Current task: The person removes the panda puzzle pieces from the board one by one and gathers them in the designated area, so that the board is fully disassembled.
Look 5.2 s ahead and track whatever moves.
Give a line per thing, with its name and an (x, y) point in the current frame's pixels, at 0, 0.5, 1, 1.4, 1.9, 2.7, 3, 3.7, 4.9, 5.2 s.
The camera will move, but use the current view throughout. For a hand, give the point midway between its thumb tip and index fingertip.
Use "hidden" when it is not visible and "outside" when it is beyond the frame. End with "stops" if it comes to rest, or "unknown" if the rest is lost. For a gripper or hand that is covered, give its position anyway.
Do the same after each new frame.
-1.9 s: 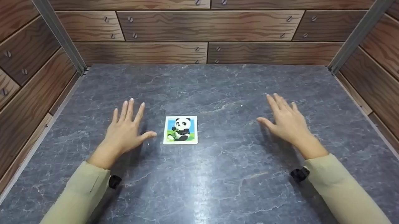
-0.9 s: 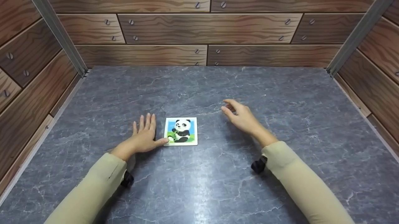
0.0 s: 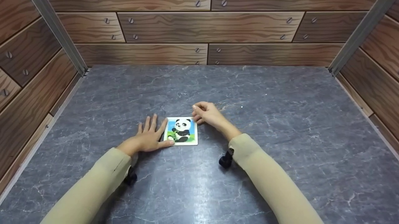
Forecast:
right hand: (198, 111) (184, 114) (179, 119) (178, 122) (178, 122) (179, 121) (179, 120) (180, 121) stops

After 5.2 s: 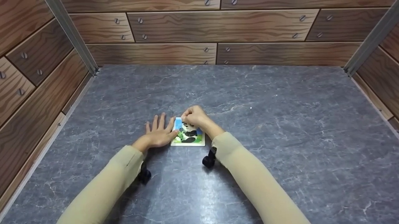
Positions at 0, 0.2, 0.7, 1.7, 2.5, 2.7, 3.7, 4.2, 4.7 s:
blue sky corner puzzle piece: (179, 123) (179, 123) (179, 124) (179, 123) (189, 112) (193, 113) (225, 116) (232, 118) (234, 115)
left hand: (183, 125) (183, 125) (183, 126) (186, 124) (186, 125) (185, 126) (184, 134) (185, 134) unknown
right hand: (190, 123) (188, 122) (189, 123) (188, 122) (198, 113) (202, 113) (233, 116) (241, 118) (242, 116)

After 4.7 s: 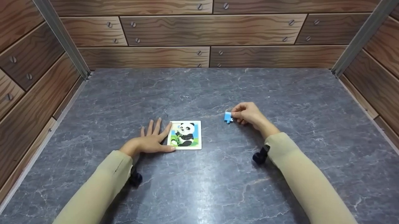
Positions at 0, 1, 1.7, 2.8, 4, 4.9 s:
right hand: (236, 118) (235, 114) (212, 120) (191, 123) stops

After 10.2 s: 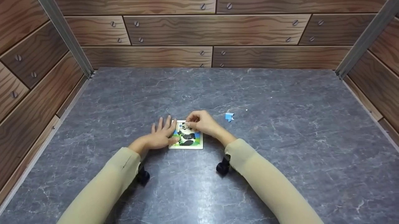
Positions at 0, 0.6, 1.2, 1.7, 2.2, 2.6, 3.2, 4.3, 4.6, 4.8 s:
panda face puzzle piece: (186, 126) (186, 126) (186, 126) (186, 126) (185, 125) (190, 121) (206, 118) (253, 116) stops
right hand: (193, 127) (193, 126) (193, 126) (194, 127) (193, 126) (197, 122) (213, 120) (259, 117) stops

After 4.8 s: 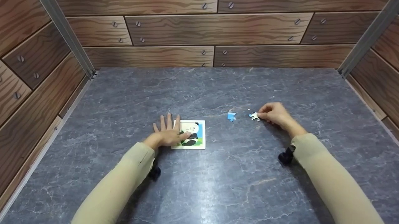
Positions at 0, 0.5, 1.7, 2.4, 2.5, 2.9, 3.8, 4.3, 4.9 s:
right hand: (262, 118) (258, 115) (213, 124) (206, 127) stops

